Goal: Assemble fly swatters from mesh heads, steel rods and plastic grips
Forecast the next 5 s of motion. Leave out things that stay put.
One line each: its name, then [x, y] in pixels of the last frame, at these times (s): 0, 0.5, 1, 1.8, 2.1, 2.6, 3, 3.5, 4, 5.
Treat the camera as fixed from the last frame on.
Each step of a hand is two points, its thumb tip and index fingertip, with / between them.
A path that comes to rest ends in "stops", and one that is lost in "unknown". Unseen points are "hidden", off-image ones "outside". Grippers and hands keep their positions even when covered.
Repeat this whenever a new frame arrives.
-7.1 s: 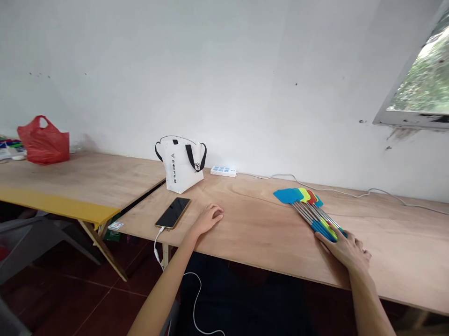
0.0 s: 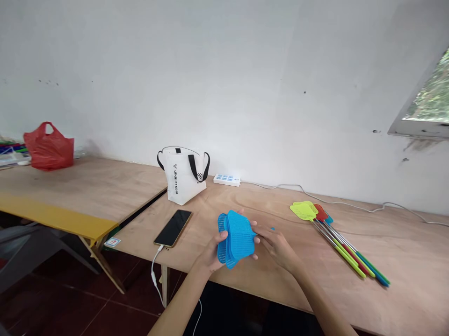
stack of blue mesh swatter heads: [236, 238] [257, 268] [272, 287] [268, 266] [266, 296] [229, 203] [224, 195] [226, 198] stops
bunch of steel rods with blue grips: [265, 238] [276, 236] [275, 225] [260, 210] [300, 197] [274, 221] [270, 218] [271, 216] [268, 232] [250, 222]
left hand: [226, 233]/[248, 216] [264, 288]/[271, 244] outside/[289, 274] [283, 303]/[284, 255] outside/[277, 291] [226, 213]/[235, 202] [229, 203]/[234, 192] [236, 212]/[237, 200] [255, 231]/[260, 207] [254, 227]/[252, 210]
right hand: [258, 237]/[246, 233] [277, 242]/[275, 225] [267, 221]/[266, 227] [253, 201]/[255, 207] [286, 188]/[292, 198] [269, 218]/[271, 221] [264, 218]/[264, 220] [265, 219]/[265, 221] [266, 241]/[268, 243] [263, 213]/[255, 200]

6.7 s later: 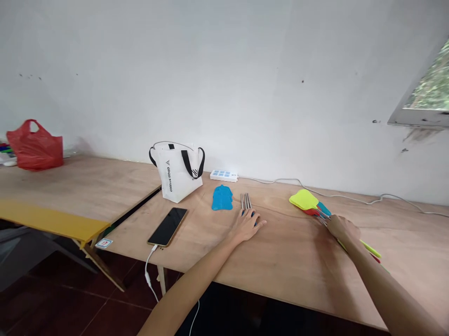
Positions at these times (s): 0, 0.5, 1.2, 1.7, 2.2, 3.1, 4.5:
stack of red and yellow mesh swatter heads: [304, 204] [303, 206] [269, 195] [251, 219] [265, 271] [270, 267] [221, 208]
bunch of steel rods with red and yellow grips: [335, 232] [337, 233] [302, 221] [281, 229] [274, 228] [268, 199] [257, 221]
left hand: [265, 221]/[261, 219] [266, 222]/[261, 218] [238, 191]/[261, 198] [242, 206]/[260, 207] [277, 298]/[287, 252] [278, 305]/[289, 258] [252, 216]/[258, 226]

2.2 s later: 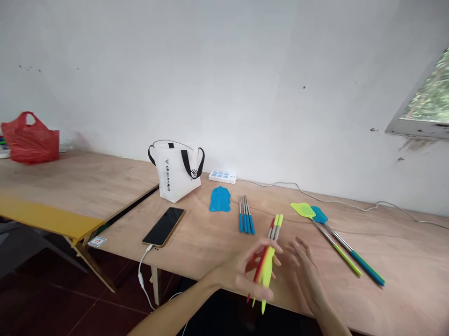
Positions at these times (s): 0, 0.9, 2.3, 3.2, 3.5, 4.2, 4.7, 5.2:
stack of red and yellow mesh swatter heads: [262, 275] [268, 271] [220, 208] stops
bunch of steel rods with red and yellow grips: [274, 231] [267, 202] [255, 224] [266, 217] [263, 217] [257, 218] stops
stack of green, blue and yellow mesh swatter heads: [309, 212] [309, 212] [309, 212] [309, 212] [309, 212] [309, 212] [313, 214] [299, 193]
bunch of steel rods with green, blue and yellow grips: [344, 248] [344, 248] [344, 248] [344, 248] [344, 248] [344, 248] [342, 247] [328, 237]
left hand: [275, 303]/[285, 256] [275, 310]/[286, 263] [250, 219]/[256, 229] [278, 233]/[271, 227] [254, 227]/[253, 217] [271, 240]/[266, 222] [270, 236]/[266, 226] [258, 204]/[260, 204]
right hand: [294, 240]/[283, 230] [259, 192]/[260, 199] [261, 218]/[253, 224] [259, 202]/[260, 205] unknown

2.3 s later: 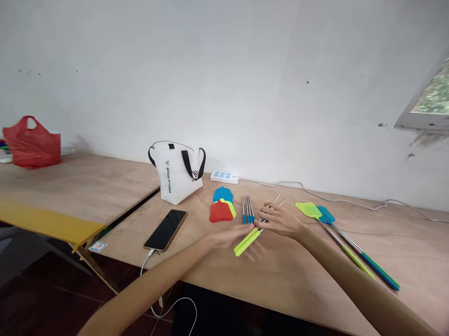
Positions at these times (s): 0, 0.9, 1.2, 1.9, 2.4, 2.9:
bunch of steel rods with red and yellow grips: [260, 227] [271, 219] [268, 219] [262, 220] stops
stack of green, blue and yellow mesh swatter heads: [314, 212] [314, 212] [314, 212] [314, 212] [325, 217] [319, 197]
bunch of steel rods with green, blue and yellow grips: [354, 250] [354, 250] [354, 250] [354, 250] [354, 250] [342, 242]
left hand: [255, 222]/[261, 232] [284, 237]/[277, 229] [258, 229]/[258, 219] [277, 243]/[271, 223] [275, 238]/[271, 228] [263, 206]/[264, 206]
right hand: [265, 220]/[257, 227] [262, 203]/[264, 206] unknown

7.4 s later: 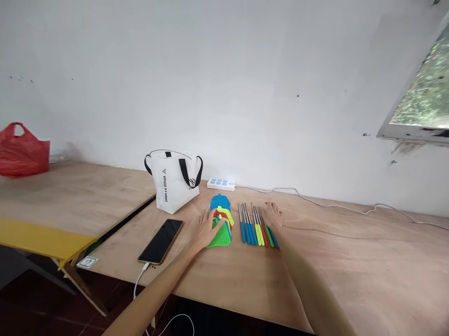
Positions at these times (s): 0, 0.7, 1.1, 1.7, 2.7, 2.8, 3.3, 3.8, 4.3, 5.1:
stack of green, blue and yellow mesh swatter heads: [219, 234] [219, 236] [219, 234] [218, 231] [211, 225] stops
bunch of steel rods with green, blue and yellow grips: [269, 228] [272, 227] [272, 227] [272, 227] [272, 227] [272, 227] [271, 227] [269, 227] [267, 227] [277, 236]
left hand: [223, 219]/[217, 209] [220, 214]/[217, 206] [217, 211]/[214, 202] [217, 210]/[217, 205] [213, 204]/[212, 200] [213, 203]/[212, 199] [253, 230]/[250, 216] [267, 247]/[265, 229] [266, 247]/[265, 233] [273, 227]/[272, 216]
right hand: [263, 206]/[263, 204] [227, 219]/[226, 208] [224, 213]/[226, 204] [222, 211]/[224, 205] [230, 200]/[230, 196] [244, 199]/[243, 195] [277, 225]/[273, 221] [268, 231]/[267, 221] [265, 233]/[268, 222] [272, 237]/[268, 232]

